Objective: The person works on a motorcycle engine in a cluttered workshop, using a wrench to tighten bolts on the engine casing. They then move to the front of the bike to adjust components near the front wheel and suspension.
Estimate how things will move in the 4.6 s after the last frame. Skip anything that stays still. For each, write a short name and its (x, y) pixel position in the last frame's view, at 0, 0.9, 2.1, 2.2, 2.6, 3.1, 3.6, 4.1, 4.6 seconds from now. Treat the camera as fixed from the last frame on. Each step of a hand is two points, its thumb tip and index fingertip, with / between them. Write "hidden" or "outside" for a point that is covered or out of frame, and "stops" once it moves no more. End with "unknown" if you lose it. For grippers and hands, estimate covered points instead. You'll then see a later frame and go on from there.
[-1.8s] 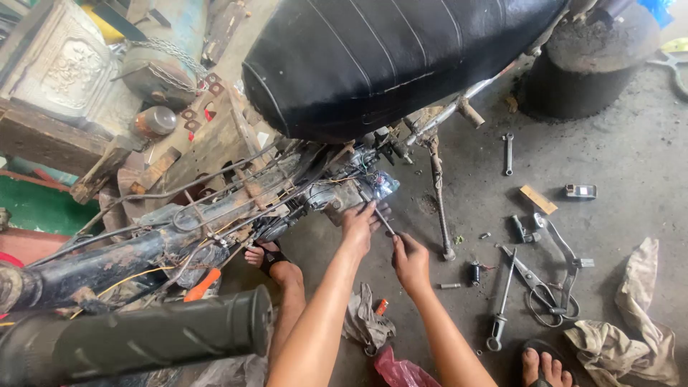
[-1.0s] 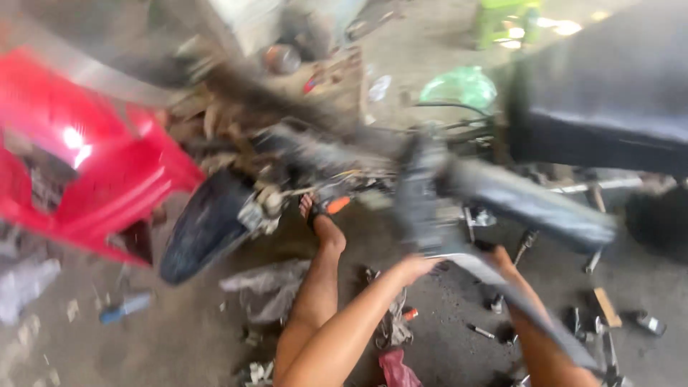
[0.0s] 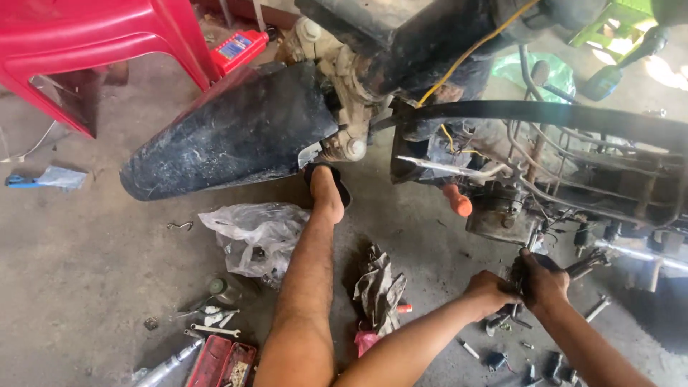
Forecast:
left hand: (522, 301)/(512, 300) (458, 229)/(459, 227) (509, 236)/(483, 212) (499, 228)/(484, 210) (500, 221)/(498, 214) (500, 218)/(495, 210) (485, 228)/(469, 212) (526, 304)/(524, 305) (528, 308)/(519, 297)
right hand: (528, 250)/(523, 256) (528, 248)/(524, 250) (533, 249)/(526, 252) (528, 248)/(528, 250) (532, 249)/(527, 253) (533, 249)/(536, 253) (535, 249)/(530, 251) (539, 251)/(520, 255) (527, 250)/(528, 256)

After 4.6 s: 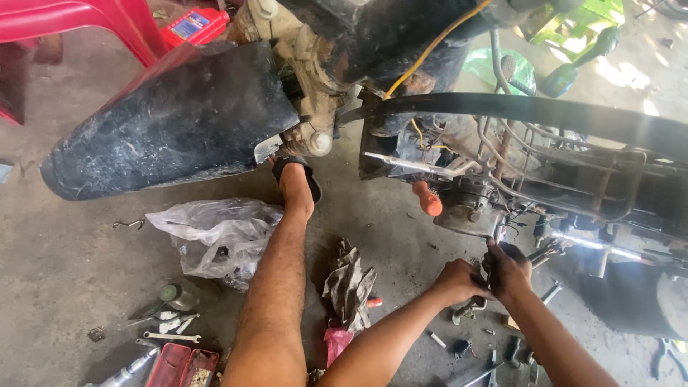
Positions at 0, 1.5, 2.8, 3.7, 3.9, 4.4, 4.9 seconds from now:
metal T-handle socket wrench: (495, 258) (495, 244) hidden (468, 242) (461, 243) (465, 252) (462, 256)
motorcycle handlebar with black grips: hidden hidden (433, 26) outside outside outside outside
left hand: (491, 298)/(483, 288) (295, 171)/(294, 169) (277, 126)/(261, 126) (313, 187)/(283, 203) (298, 176)/(293, 171) (308, 179)/(295, 171) (316, 209)/(313, 205)
right hand: (491, 243)/(491, 248) (507, 235)/(496, 240) (479, 218)/(472, 225) (474, 208)/(468, 217) (469, 208)/(463, 216) (473, 215)/(470, 225) (468, 215)/(464, 221)

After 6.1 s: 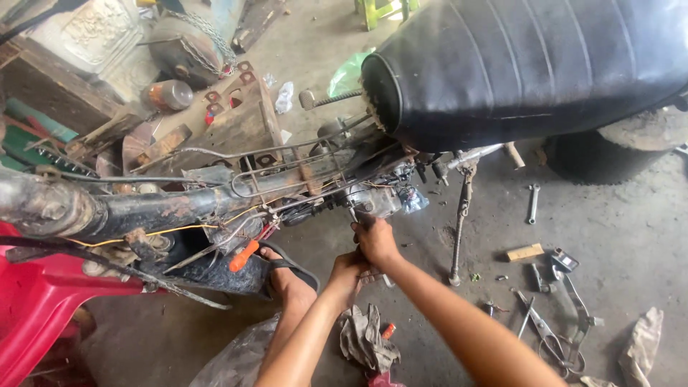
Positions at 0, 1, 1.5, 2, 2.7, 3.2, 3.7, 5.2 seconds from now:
left hand: (370, 260)/(375, 255) (376, 269)/(382, 265) (375, 267)/(380, 265) (373, 268)/(378, 268) (369, 262)/(373, 259) (371, 266)/(375, 264) (363, 258)/(370, 259) (363, 218)/(363, 224)
right hand: (355, 225)/(356, 218) (354, 221)/(358, 208) (352, 220)/(355, 209) (354, 213)/(352, 218) (350, 214)/(354, 220) (351, 215)/(352, 220) (367, 222)/(370, 223) (380, 262)/(370, 281)

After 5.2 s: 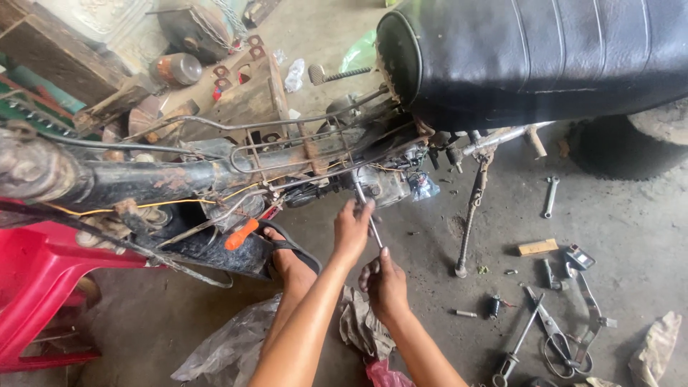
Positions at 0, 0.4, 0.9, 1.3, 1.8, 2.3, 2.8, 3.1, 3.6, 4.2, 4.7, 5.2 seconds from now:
left hand: (372, 202)/(372, 208) (366, 214)/(371, 221) (369, 222)/(378, 221) (373, 222)/(376, 224) (376, 214)/(380, 219) (378, 219)/(370, 224) (378, 221)/(368, 224) (376, 218)/(372, 223) (373, 210)/(377, 216) (372, 213)/(371, 213) stops
right hand: (387, 249)/(376, 268) (377, 262)/(371, 270) (382, 247)/(373, 250) (373, 246)/(375, 250) (373, 245)/(376, 251) (372, 247)/(374, 253) (370, 247)/(373, 248) (371, 246)/(373, 249) (375, 239)/(376, 254) (369, 240)/(368, 248) (377, 235)/(370, 245) (384, 242)/(374, 249)

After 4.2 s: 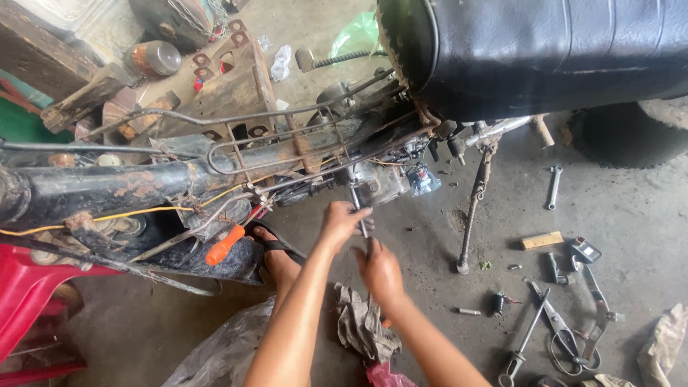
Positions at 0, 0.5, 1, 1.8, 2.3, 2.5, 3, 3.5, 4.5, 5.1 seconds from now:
metal T-handle socket wrench: (363, 227) (365, 223) (368, 224) (368, 229) (366, 226) (367, 237) (362, 277) (400, 263) (429, 242) (418, 213)
left hand: (368, 211)/(367, 211) (366, 207)/(366, 210) (368, 206)/(368, 210) (368, 206)/(363, 208) (364, 200)/(361, 204) (357, 213)/(354, 220) (352, 230)/(356, 236) (387, 224)/(390, 231) (409, 203)/(432, 224) (397, 203)/(411, 219)
right hand: (365, 240)/(364, 248) (373, 234)/(366, 244) (382, 242)/(371, 249) (368, 250)/(376, 257) (379, 241)/(371, 254) (379, 254)/(377, 252) (353, 281)/(351, 280) (399, 254)/(401, 257) (433, 228)/(423, 235) (417, 209)/(411, 214)

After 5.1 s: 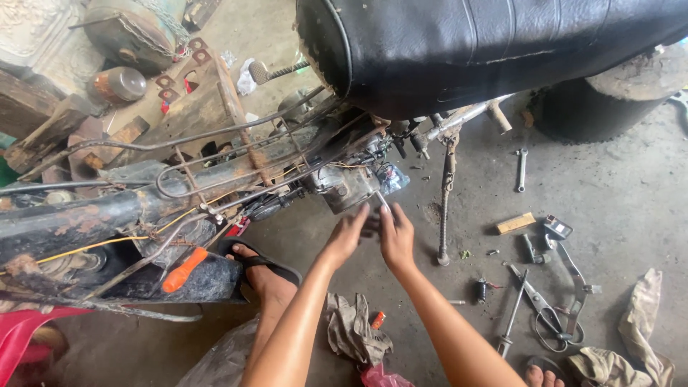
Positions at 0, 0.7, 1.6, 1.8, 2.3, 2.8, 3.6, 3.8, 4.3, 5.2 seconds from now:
metal T-handle socket wrench: (387, 213) (376, 210) (382, 208) (382, 203) (384, 203) (386, 198) (384, 195) (384, 205) (376, 216) (379, 202)
left hand: (364, 206)/(381, 220) (370, 244)/(364, 229) (379, 198)/(380, 194) (374, 200)/(381, 189) (360, 227)/(386, 198) (386, 222)/(390, 208) (449, 162)/(439, 178) (450, 193)/(442, 193) (349, 222)/(363, 219) (375, 201)/(384, 207)
right hand: (385, 210)/(381, 214) (388, 183)/(382, 193) (392, 201)/(384, 202) (391, 208)/(392, 207) (392, 202)/(389, 208) (394, 209)/(389, 195) (381, 195)/(382, 201) (374, 198)/(376, 204) (378, 198)/(381, 177) (373, 203)/(376, 187)

